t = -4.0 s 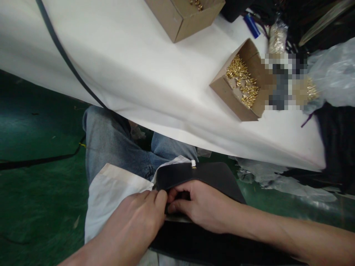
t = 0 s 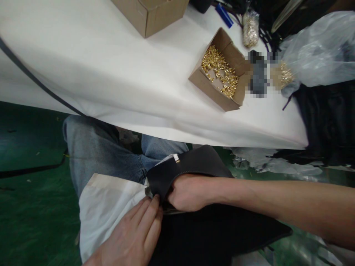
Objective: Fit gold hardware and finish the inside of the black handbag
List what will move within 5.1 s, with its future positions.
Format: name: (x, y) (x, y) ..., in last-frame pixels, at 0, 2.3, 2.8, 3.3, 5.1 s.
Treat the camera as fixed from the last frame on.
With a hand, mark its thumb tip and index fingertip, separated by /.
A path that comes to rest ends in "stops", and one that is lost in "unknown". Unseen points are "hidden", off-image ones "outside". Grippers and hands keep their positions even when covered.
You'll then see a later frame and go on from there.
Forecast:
black leather handbag with gold clasp: (200, 205) (198, 203) (196, 203) (196, 204) (193, 199)

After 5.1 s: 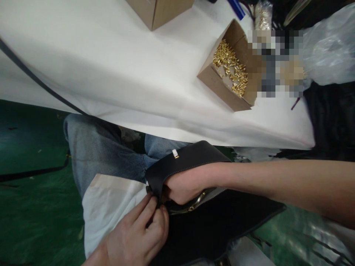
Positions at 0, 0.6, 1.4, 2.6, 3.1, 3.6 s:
left hand: (160, 230)/(168, 214) (155, 229)/(165, 212) (157, 228)/(167, 216) (159, 227)/(167, 219) (146, 226)/(158, 211) (151, 232)/(162, 217)
right hand: (166, 197)/(171, 200) (167, 195)/(165, 207) (172, 198)/(174, 200) (160, 213)/(169, 207) unknown

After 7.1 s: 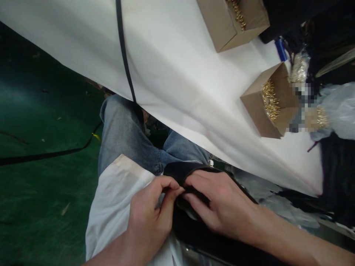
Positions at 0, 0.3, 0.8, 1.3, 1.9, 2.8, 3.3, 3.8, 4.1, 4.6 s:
black leather handbag with gold clasp: (208, 214) (210, 215) (204, 216) (206, 214) (207, 213) (206, 216) (201, 221) (191, 223) (192, 222) (200, 219)
left hand: (173, 186)/(179, 189) (173, 181)/(175, 184) (185, 196)/(194, 181) (185, 191)/(193, 183) (187, 191)/(190, 194) (188, 191)/(186, 205) (181, 198)/(183, 212) (173, 194)/(178, 165) (169, 192)/(180, 172) (166, 192)/(176, 174)
right hand: (190, 194)/(189, 197) (189, 193)/(190, 198) (203, 200)/(196, 203) (203, 193)/(196, 194) (200, 188)/(194, 186) (210, 191)/(199, 194) (203, 200)/(193, 205) (187, 192)/(173, 184) (182, 189)/(175, 187) (179, 187)/(167, 190)

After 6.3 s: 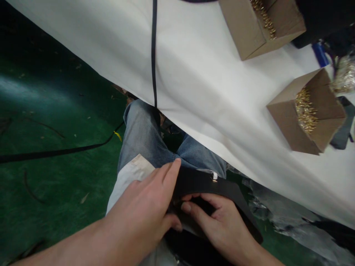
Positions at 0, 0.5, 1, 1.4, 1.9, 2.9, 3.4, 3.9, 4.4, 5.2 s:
black leather handbag with gold clasp: (211, 222) (207, 225) (216, 234) (197, 236) (156, 206) (190, 203) (195, 204) (197, 209) (186, 210) (188, 212)
left hand: (167, 211)/(180, 163) (174, 205)/(176, 178) (204, 254)/(207, 225) (183, 238)/(175, 244) unknown
right hand: (182, 202)/(178, 205) (181, 200)/(180, 207) (185, 176)/(180, 181) (183, 169)/(176, 170) (208, 166)/(186, 152) (246, 202)/(225, 176) (249, 189)/(221, 169) (247, 194)/(234, 190) (240, 205)/(235, 205) (245, 205)/(244, 204)

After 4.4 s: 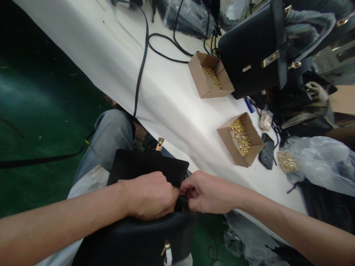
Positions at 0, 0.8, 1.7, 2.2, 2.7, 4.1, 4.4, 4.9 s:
black leather handbag with gold clasp: (147, 218) (149, 219) (153, 220) (147, 216) (143, 196) (148, 207) (148, 208) (147, 210)
left hand: (172, 202)/(168, 204) (183, 210)/(176, 205) (184, 208)/(175, 212) (183, 203)/(184, 207) (179, 192)/(159, 191) (184, 210)/(168, 212) (184, 212)/(169, 215) (186, 213)/(178, 222)
right hand: (196, 210)/(192, 210) (200, 209)/(198, 207) (198, 212)/(195, 210) (196, 207)/(191, 206) (184, 202)/(178, 205) (196, 217)/(187, 217) (199, 216)/(188, 218) (195, 215)/(188, 215)

